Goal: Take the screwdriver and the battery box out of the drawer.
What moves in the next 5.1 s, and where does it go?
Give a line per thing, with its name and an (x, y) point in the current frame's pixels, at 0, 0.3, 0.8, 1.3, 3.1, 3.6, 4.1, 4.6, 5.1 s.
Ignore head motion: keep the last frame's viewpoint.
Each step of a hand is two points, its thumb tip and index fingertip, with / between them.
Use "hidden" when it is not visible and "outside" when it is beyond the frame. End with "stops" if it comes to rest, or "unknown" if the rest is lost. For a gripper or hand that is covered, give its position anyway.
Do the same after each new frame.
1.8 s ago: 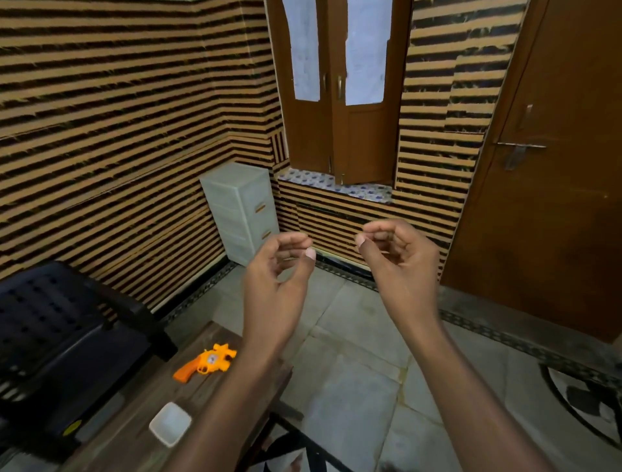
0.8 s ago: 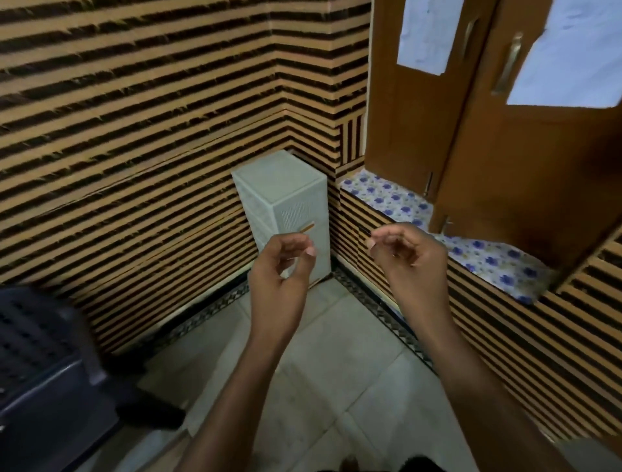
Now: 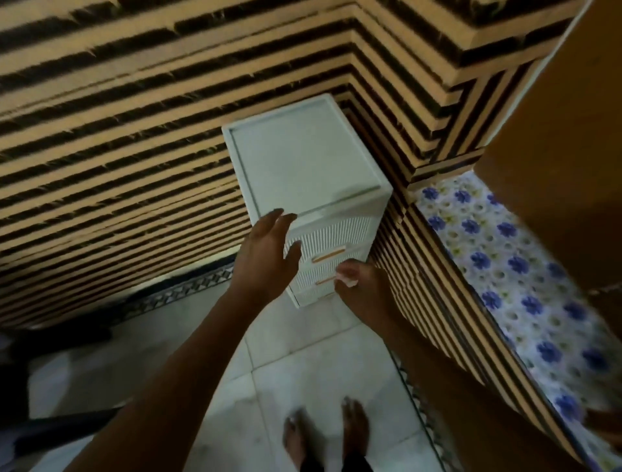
yellow screwdriver: hidden hidden hidden hidden hidden hidden hidden (338, 270) (300, 189)
small blue battery box: hidden hidden hidden hidden hidden hidden (354, 232) (374, 253) (346, 177)
ribbed white drawer flap with orange handle: (330, 238) (330, 238) (333, 241) (346, 259) (332, 228) stops
left hand: (300, 244)/(291, 213) (292, 226)/(294, 211) (289, 226)/(292, 210) (289, 226)/(292, 214) (321, 269)/(316, 254) unknown
right hand: (338, 280)/(338, 279) (324, 275)/(326, 263) (340, 291)/(336, 277) (365, 300)/(357, 293) (346, 248)/(355, 244) unknown

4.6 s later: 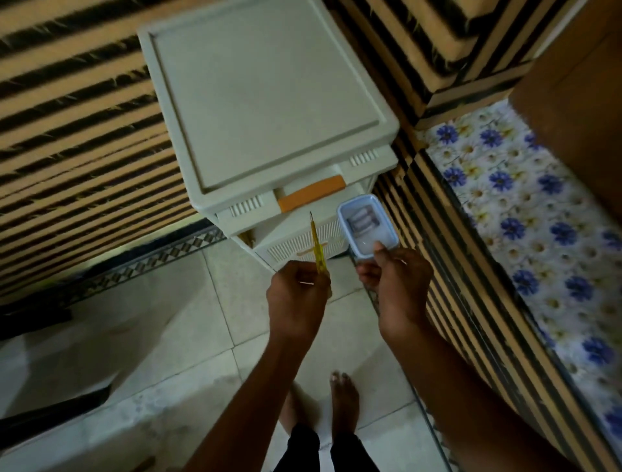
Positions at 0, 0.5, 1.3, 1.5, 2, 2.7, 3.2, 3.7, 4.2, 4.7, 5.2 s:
yellow screwdriver: (318, 249) (256, 133) (257, 125) (257, 125) (257, 125) (257, 125) (257, 125) (257, 125) (249, 110) (203, 120) outside
small blue battery box: (367, 226) (326, 111) (306, 96) (306, 96) (306, 96) (306, 96) (306, 96) (306, 96) (303, 96) (260, 102) outside
ribbed white drawer flap with orange handle: (309, 190) (309, 190) (309, 190) (307, 194) (339, 246) (318, 208) (319, 206) (313, 221) stops
left hand: (321, 273)/(321, 272) (265, 157)/(266, 163) (255, 167)/(241, 153) (256, 201)/(245, 164) (254, 194)/(245, 159) (242, 216)/(239, 162) (240, 212)/(238, 159) (247, 186)/(235, 157) (264, 116)/(238, 131) (212, 143)/(214, 163) outside
right hand: (375, 246)/(371, 254) (335, 131)/(327, 145) (308, 184)/(307, 180) (306, 214)/(304, 201) (347, 337)/(351, 315) (301, 266)/(297, 233) (274, 230)/(303, 224) (322, 199)/(322, 196) (313, 101)/(330, 110) (278, 113)/(294, 112) outside

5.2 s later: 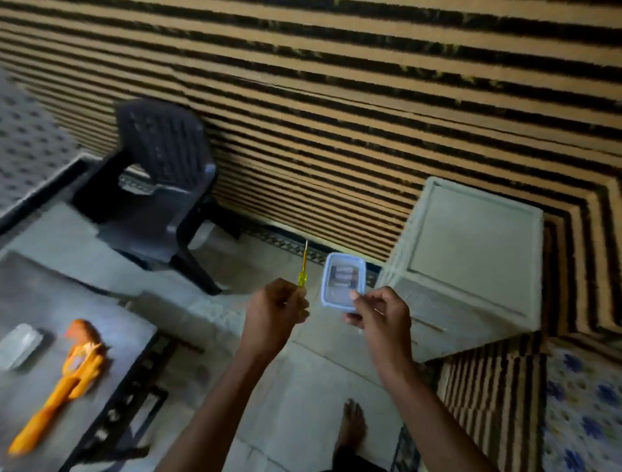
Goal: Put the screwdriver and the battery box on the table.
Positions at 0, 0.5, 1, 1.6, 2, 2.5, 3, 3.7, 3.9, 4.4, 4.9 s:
yellow screwdriver: (303, 273) (48, 394) outside outside outside outside outside stops
small blue battery box: (343, 281) (116, 374) outside outside outside outside outside outside stops
left hand: (299, 291)/(300, 298) (37, 424)/(44, 437) outside outside outside outside outside outside outside outside outside
right hand: (354, 294)/(361, 302) (119, 392)/(126, 402) outside outside outside outside outside outside outside outside outside

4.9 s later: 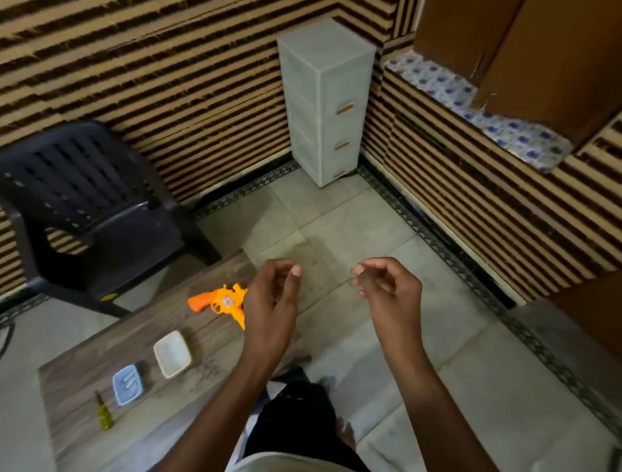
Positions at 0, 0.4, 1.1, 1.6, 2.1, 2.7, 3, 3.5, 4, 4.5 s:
left hand: (296, 268)/(299, 269) (326, 172)/(327, 174) (254, 81)/(258, 80) (189, 84)/(189, 85) (108, 148)/(109, 147) (56, 255)/(53, 255) (72, 259)/(67, 258) (94, 274)/(91, 274) (120, 323)/(118, 325) (154, 350)/(155, 353)
right hand: (356, 268)/(359, 267) (370, 167)/(371, 162) (278, 59)/(280, 56) (198, 67)/(196, 62) (109, 128)/(109, 125) (41, 247)/(36, 244) (39, 262)/(38, 262) (43, 284)/(43, 284) (89, 352)/(90, 351) (139, 364)/(140, 365)

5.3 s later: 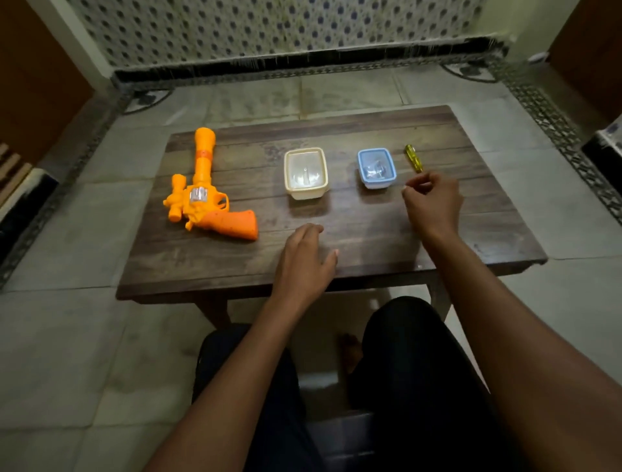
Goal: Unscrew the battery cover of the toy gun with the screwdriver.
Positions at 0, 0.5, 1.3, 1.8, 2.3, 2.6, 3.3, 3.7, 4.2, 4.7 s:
yellow screwdriver: (414, 160) (413, 158) (281, 174) (265, 178) (262, 169) (253, 151) (259, 166) (257, 169) (246, 173) (249, 173)
orange toy gun: (200, 191) (200, 191) (199, 193) (202, 191) (214, 174) (224, 178) (218, 177) stops
left hand: (336, 249)/(322, 227) (336, 238)/(326, 223) (221, 207)/(180, 219) (226, 195)/(208, 209) (225, 187)/(215, 190) (234, 192)/(230, 187) (233, 190)/(224, 186) (237, 185)/(231, 180) (239, 186)/(225, 179) (238, 186)/(224, 180)
right hand: (409, 189)/(406, 183) (416, 166)/(418, 158) (284, 189)/(285, 181) (262, 189)/(265, 183) (254, 179)/(263, 154) (245, 159)/(259, 123) (249, 176)/(265, 136) (248, 180)/(261, 137) (243, 186)/(243, 145) (248, 174)/(244, 146)

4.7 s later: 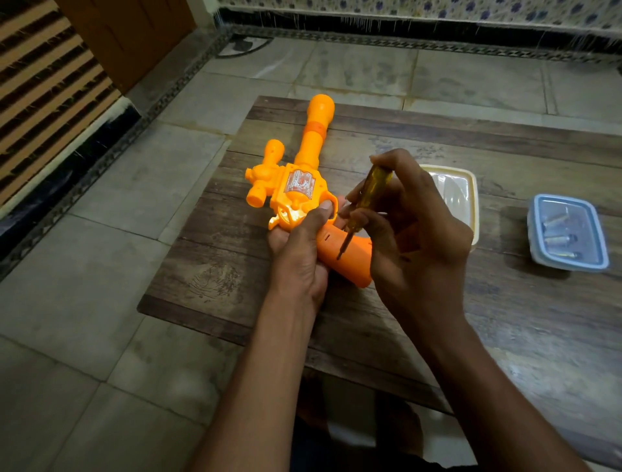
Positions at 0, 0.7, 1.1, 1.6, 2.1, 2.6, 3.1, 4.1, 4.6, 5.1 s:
yellow screwdriver: (365, 202) (366, 211) (365, 212) (359, 215) (355, 218) (363, 212) (357, 211) (358, 216) (356, 214) (361, 214)
left hand: (336, 208)/(316, 190) (336, 208)/(318, 195) (336, 207)/(317, 193) (330, 211)/(315, 196) (334, 207)/(326, 198) (335, 207)/(318, 192) (332, 208)/(324, 196) (333, 206)/(314, 193) (331, 207)/(314, 192) (335, 208)/(322, 192)
right hand: (367, 207)/(379, 161) (363, 209)/(364, 178) (364, 219)/(359, 178) (362, 214)/(356, 174) (348, 209)/(347, 188) (366, 195)/(360, 176) (349, 201)/(351, 199) (360, 201)/(362, 171) (367, 200)/(365, 163) (370, 197)/(366, 164)

